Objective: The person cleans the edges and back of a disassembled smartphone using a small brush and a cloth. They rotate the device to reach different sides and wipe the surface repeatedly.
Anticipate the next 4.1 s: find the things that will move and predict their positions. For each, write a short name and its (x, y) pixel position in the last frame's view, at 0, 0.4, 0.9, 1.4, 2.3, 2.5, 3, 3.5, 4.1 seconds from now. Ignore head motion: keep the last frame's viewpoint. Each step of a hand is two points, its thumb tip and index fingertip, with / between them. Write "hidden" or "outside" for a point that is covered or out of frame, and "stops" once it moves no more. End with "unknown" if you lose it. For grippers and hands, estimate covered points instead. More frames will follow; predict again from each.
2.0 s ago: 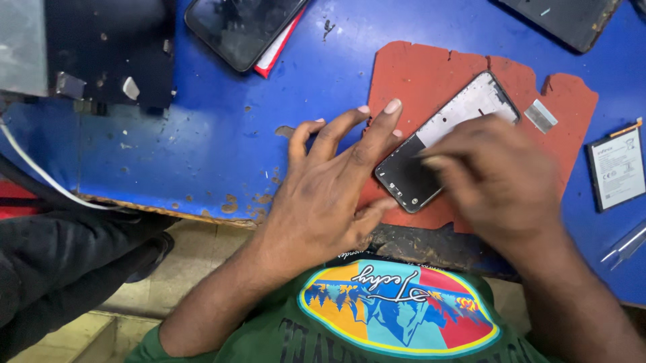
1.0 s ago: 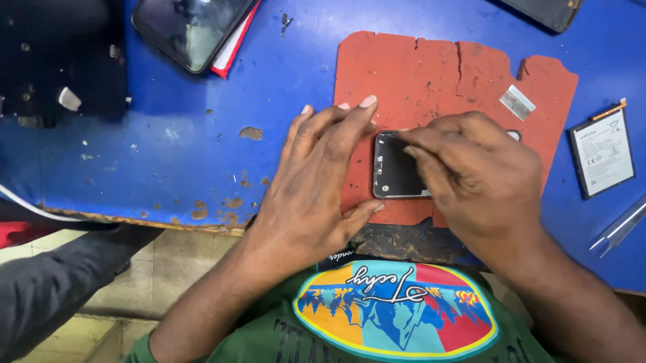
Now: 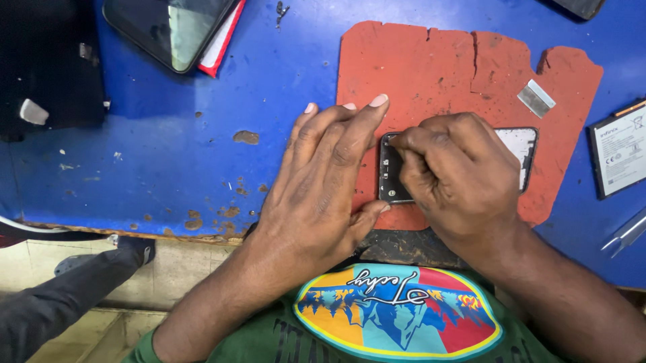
left hand: (382, 207)/(377, 102) (381, 206)/(377, 104) (378, 207)/(376, 105) (376, 208)/(377, 102) (378, 212)/(381, 104) (382, 209)/(383, 102) (376, 211)/(376, 112) (377, 207)/(383, 109) (366, 212)/(384, 111)
right hand: (407, 151)/(405, 137) (407, 158)/(405, 147) (409, 161)/(405, 152) (407, 167)/(403, 156) (404, 189)/(401, 181) (402, 186)/(402, 177) (401, 187)/(404, 177) (401, 197)/(395, 186) (395, 201)/(394, 188)

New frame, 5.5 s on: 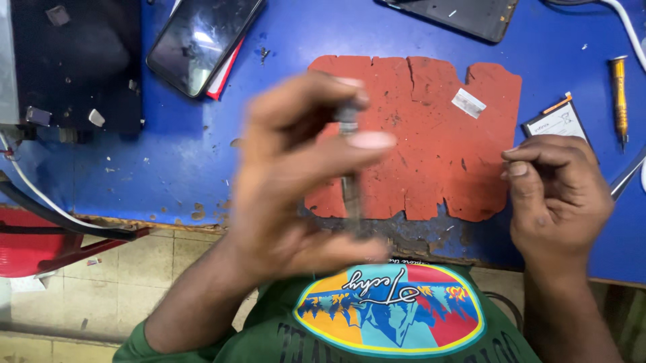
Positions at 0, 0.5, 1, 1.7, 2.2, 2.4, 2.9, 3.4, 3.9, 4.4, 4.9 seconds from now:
black and silver phone frame: (350, 171) (347, 175) (364, 189) (361, 169) (410, 159) (396, 151) (405, 137) (404, 143) (403, 142) (401, 142) (397, 141)
small pointed scalpel blade: (495, 149) (486, 144) (480, 158) hidden hidden hidden (419, 110) hidden hidden hidden hidden
left hand: (391, 246)/(368, 141) (284, 108)/(358, 87) (306, 113)/(383, 100) (293, 145)/(357, 104) (376, 256)/(371, 142) (379, 198)/(391, 128) (390, 179)/(403, 103) (391, 187)/(401, 108) (390, 184)/(397, 110) (390, 181)/(396, 111) (385, 178)/(397, 106)
right hand: (515, 158)/(517, 155) (496, 163)/(503, 152) (494, 162)/(499, 158) (426, 219)/(418, 213) (472, 135)/(472, 117) (427, 136)/(420, 118) (438, 116)/(437, 107) (424, 115)/(429, 104) (420, 125)/(424, 116) (411, 148)/(413, 133) (395, 175)/(401, 164)

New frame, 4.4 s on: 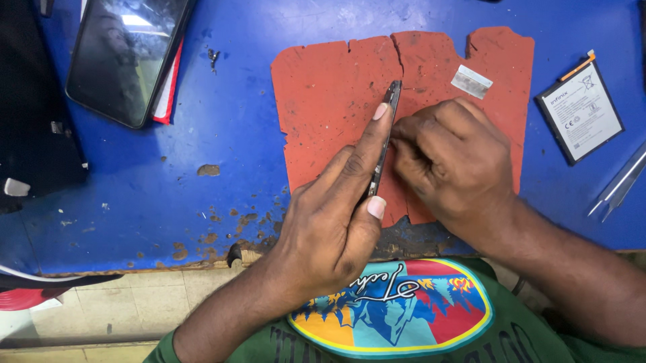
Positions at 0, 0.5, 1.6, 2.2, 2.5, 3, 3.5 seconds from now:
black and silver phone frame: (382, 150) (377, 149) (364, 138) (363, 141) (363, 146) (365, 144) (362, 139)
left hand: (374, 196)/(371, 114) (368, 191)/(372, 107) (356, 180)/(351, 107) (353, 184)/(349, 109) (359, 185)/(352, 106) (357, 186)/(352, 105) (355, 178)/(348, 104)
right hand: (399, 144)/(400, 128) (384, 177)/(388, 167) (361, 237)/(363, 219) (410, 108)/(404, 103) (405, 104)/(401, 102) (392, 144)/(389, 137) (381, 191)/(375, 176)

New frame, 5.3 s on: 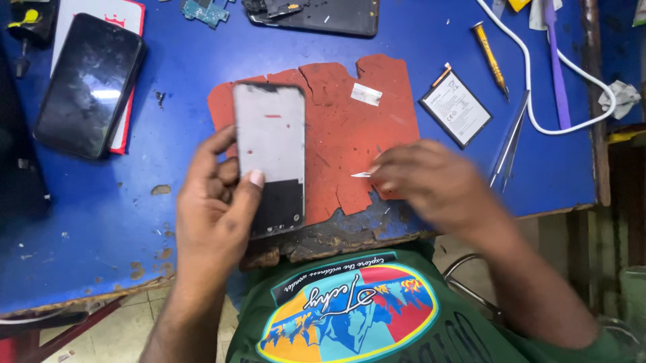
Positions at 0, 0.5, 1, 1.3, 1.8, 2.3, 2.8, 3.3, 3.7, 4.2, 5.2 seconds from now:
black and silver phone frame: (271, 159) (248, 157) (237, 163) (241, 163) (229, 164) (215, 167) (210, 172) (255, 219) (260, 196) (258, 199) (123, 128)
purple toothbrush: (556, 66) hidden hidden hidden (278, 132) (231, 132) (307, 125) (264, 140) (196, 149) (197, 123) (324, 134)
left hand: (259, 173)/(240, 127) (248, 175)/(238, 134) (235, 177)/(213, 120) (242, 181)/(220, 117) (235, 177)/(201, 103) (218, 181)/(179, 106) (219, 196)/(173, 125) (239, 205)/(218, 87) (261, 185)/(251, 83) (255, 185)/(259, 105) (120, 141)/(25, 6)
right hand: (407, 176)/(402, 164) (469, 95)/(470, 86) (371, 148)/(368, 140) (396, 125)/(396, 115) (326, 132)/(337, 133) (302, 128)/(308, 121) (327, 160)/(319, 115) (320, 152)/(297, 112) (281, 148)/(266, 140) (282, 138)/(271, 125) (358, 152)/(358, 133)

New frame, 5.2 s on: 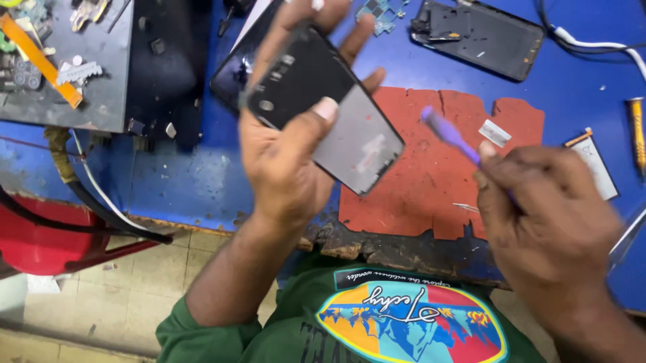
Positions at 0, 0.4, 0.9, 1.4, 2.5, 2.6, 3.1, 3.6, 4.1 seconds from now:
black and silver phone frame: (324, 109) (279, 112) (303, 119) (336, 147) (368, 200) (370, 201) (377, 200) (375, 185) (356, 174)
purple toothbrush: (469, 151) (399, 155) (431, 158) (449, 159) (553, 154) (555, 155) (564, 167) stops
small pointed scalpel blade: (465, 207) (465, 207) (465, 207) (465, 207) (465, 207) (465, 207) (469, 199) (473, 191) (472, 187)
left hand: (326, 117)/(300, 17) (290, 115)/(240, 18) (299, 115)/(256, 18) (332, 139)/(315, 56) (305, 124)/(384, 115) (310, 126)/(387, 117) (312, 132)/(388, 115) (309, 134)/(371, 99) (295, 121)/(345, 83)
right hand: (476, 178)/(483, 162) (417, 180)/(409, 156) (438, 182)/(438, 171) (463, 171)/(471, 159) (564, 177)/(571, 168) (561, 179)/(566, 170) (453, 214)/(456, 204) (477, 207)/(476, 189) (478, 201)/(480, 192)

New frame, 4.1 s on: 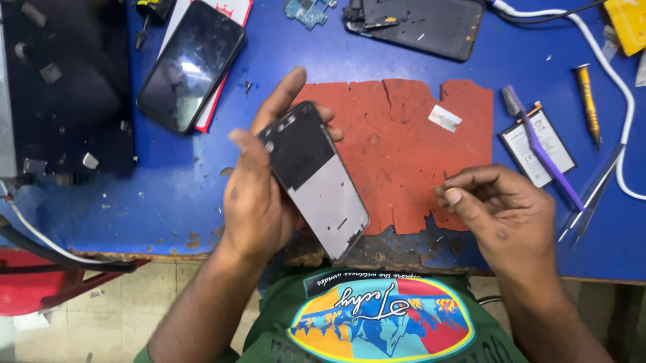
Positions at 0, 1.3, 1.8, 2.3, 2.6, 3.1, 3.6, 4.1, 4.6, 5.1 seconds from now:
black and silver phone frame: (315, 182) (323, 168) stops
left hand: (232, 132)/(298, 77) (328, 67)/(333, 61) stops
right hand: (453, 193)/(454, 184) (360, 117)/(353, 108) (373, 94)/(361, 83) (370, 92)/(361, 86) (369, 92)/(360, 86) (369, 99)/(361, 93) (371, 98)/(361, 92) (369, 99)/(360, 94) (367, 107)/(358, 100) (365, 112)/(356, 99)

